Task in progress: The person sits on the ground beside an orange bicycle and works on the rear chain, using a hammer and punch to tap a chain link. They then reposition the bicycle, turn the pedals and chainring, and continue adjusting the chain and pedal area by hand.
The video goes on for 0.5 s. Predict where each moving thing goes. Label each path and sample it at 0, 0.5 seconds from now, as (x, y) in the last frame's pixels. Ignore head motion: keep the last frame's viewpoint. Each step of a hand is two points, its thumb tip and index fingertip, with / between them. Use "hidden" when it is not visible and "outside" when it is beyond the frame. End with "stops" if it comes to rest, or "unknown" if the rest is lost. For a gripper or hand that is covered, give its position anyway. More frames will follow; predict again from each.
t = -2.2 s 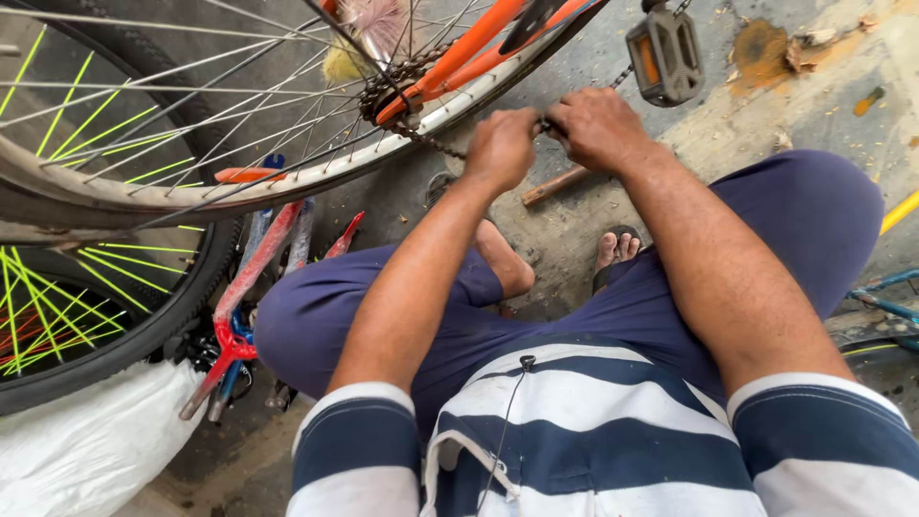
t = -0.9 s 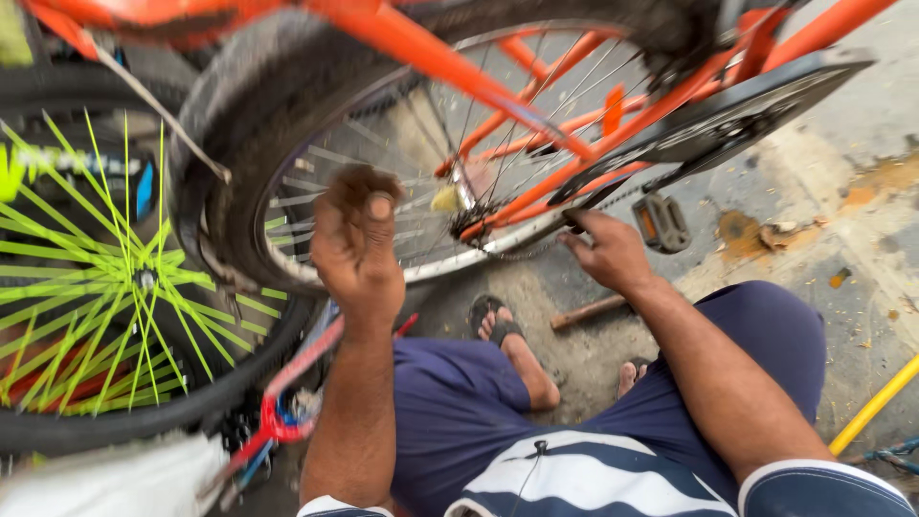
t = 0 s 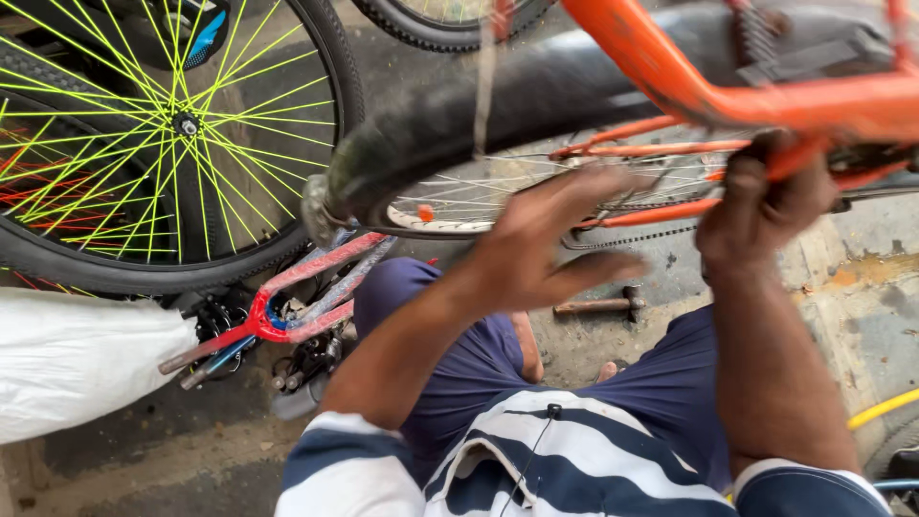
orange bicycle: (718, 122) (794, 234)
left hand: (629, 272)/(625, 184) (561, 319)/(590, 158)
right hand: (749, 167)/(751, 142) (815, 184)/(836, 155)

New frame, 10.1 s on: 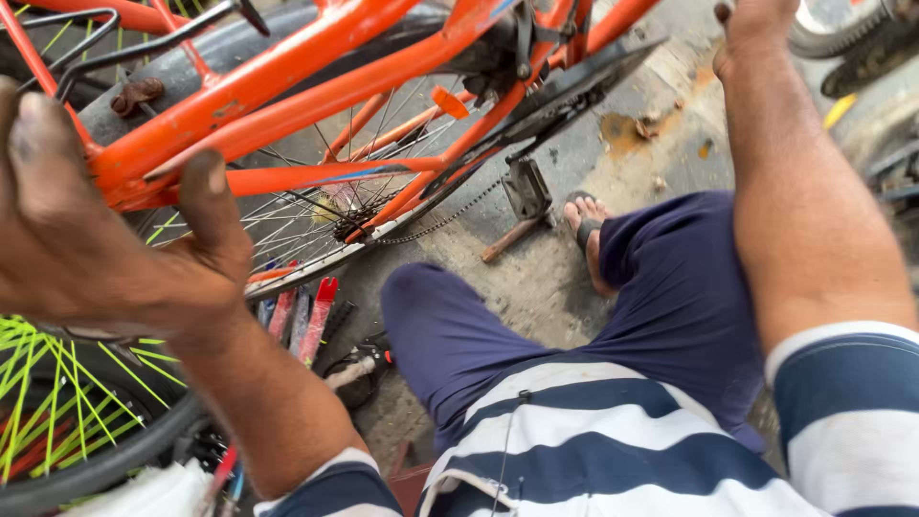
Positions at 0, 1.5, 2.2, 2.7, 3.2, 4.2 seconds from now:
orange bicycle: (431, 136) (447, 120) (420, 125) (453, 117) (471, 101) (493, 123)
left hand: (213, 181)/(53, 132) (170, 116)/(140, 99) (240, 107)/(253, 97) (256, 77)/(202, 53) (309, 36)/(276, 57) (383, 106)/(336, 142)

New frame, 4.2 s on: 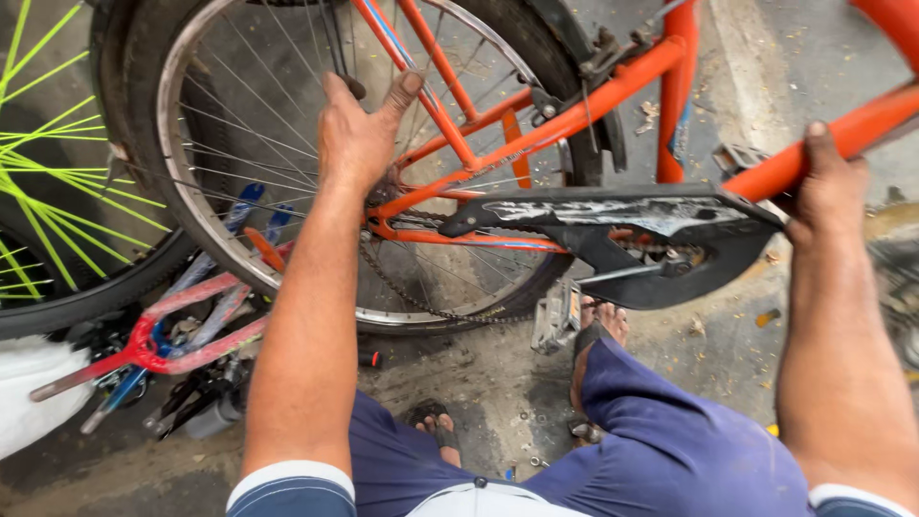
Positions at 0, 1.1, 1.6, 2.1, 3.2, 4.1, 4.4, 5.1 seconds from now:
orange bicycle: (553, 151) (541, 141) (507, 198) (477, 250) stops
bicycle chain: (452, 314) (452, 314) (452, 314) (501, 331) (515, 373) (500, 405) (490, 391) (479, 411)
hammer with short brown handle: (554, 321) (554, 321) (554, 321) (554, 321) (554, 321) (517, 402) (511, 412) outside
left hand: (419, 81)/(353, 89) (439, 61)/(357, 67) unknown
right hand: (818, 125)/(816, 136) (790, 109)/(792, 120) unknown

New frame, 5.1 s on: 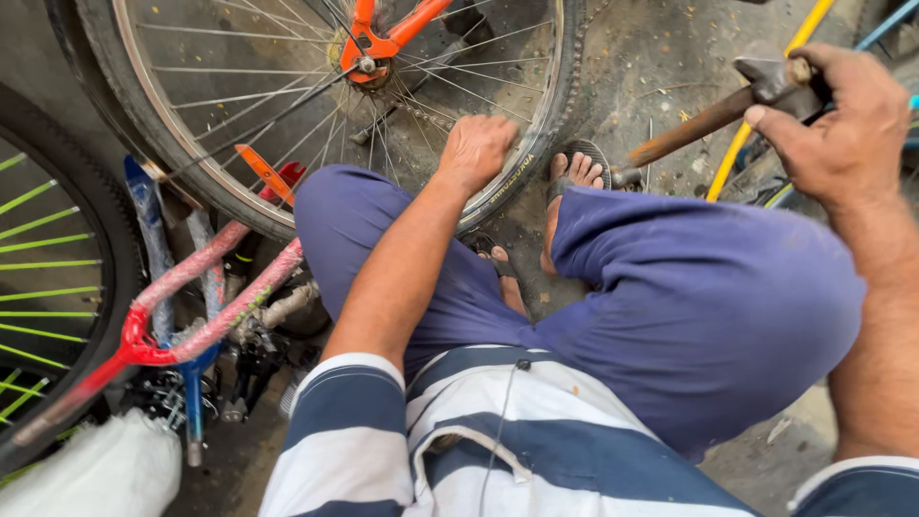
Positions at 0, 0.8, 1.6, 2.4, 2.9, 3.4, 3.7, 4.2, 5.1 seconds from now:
bicycle chain: (495, 132) (510, 80) (448, 35) (497, 131) (487, 129) stops
hammer with short brown handle: (732, 108) (695, 72) (486, 111) (498, 105) (487, 106) (483, 97) (489, 92) (485, 99) (484, 98)
left hand: (506, 139)/(509, 137) (506, 101)/(497, 98) (451, 49)/(443, 41) (493, 139)/(489, 130) (480, 138)/(478, 126) (479, 138)/(476, 118) (474, 133)/(477, 107) (479, 144)/(485, 131) (490, 136)/(487, 123)
right hand: (769, 122)/(811, 81) (686, 115)/(704, 70) (502, 140)/(516, 103) (495, 139)/(527, 122) (509, 114)/(516, 95) (511, 112)/(508, 102) (510, 112)/(506, 99) (503, 128)/(503, 92) (519, 113)/(524, 109)

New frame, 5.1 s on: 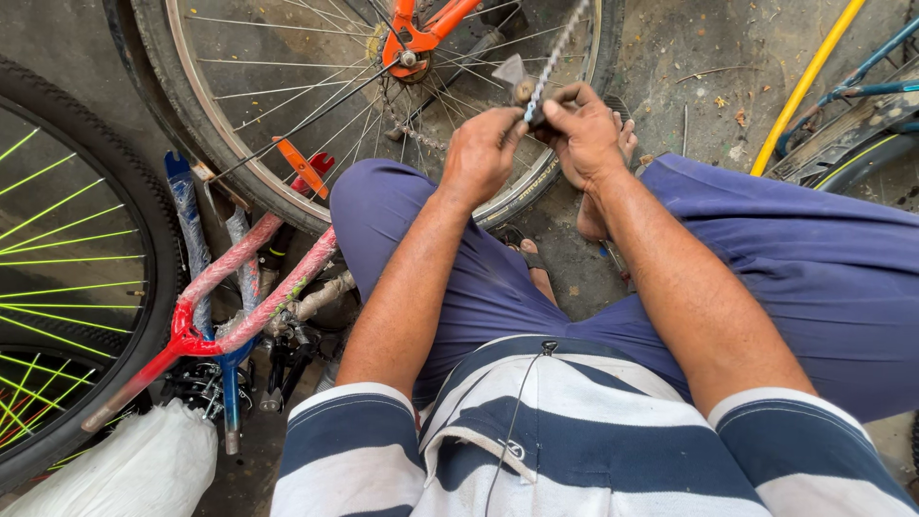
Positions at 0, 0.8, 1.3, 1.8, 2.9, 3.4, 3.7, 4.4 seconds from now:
bicycle chain: (528, 112) (530, 136) (528, 139) (538, 133) (535, 117) (532, 121) (527, 123) (530, 114)
hammer with short brown handle: (521, 86) (522, 107) (520, 113) (536, 111) (539, 91) (530, 96) (526, 96) (526, 89)
hammer with long wooden handle: hidden hidden hidden hidden (609, 142) (601, 140) (583, 146) (566, 134)
left hand: (525, 126)/(521, 113) (534, 142)/(516, 143) (526, 148)/(513, 148) (534, 148)/(522, 150) (524, 132)/(527, 131) (518, 133)/(520, 132) (513, 131)/(516, 129) (515, 129)/(514, 126)
right hand: (552, 103)/(557, 99) (545, 119)/(546, 105) (756, 137)/(791, 108) (719, 173)/(752, 160) (590, 167)/(620, 119) (589, 161)/(617, 113) (584, 162)/(611, 122) (540, 126)/(564, 108)

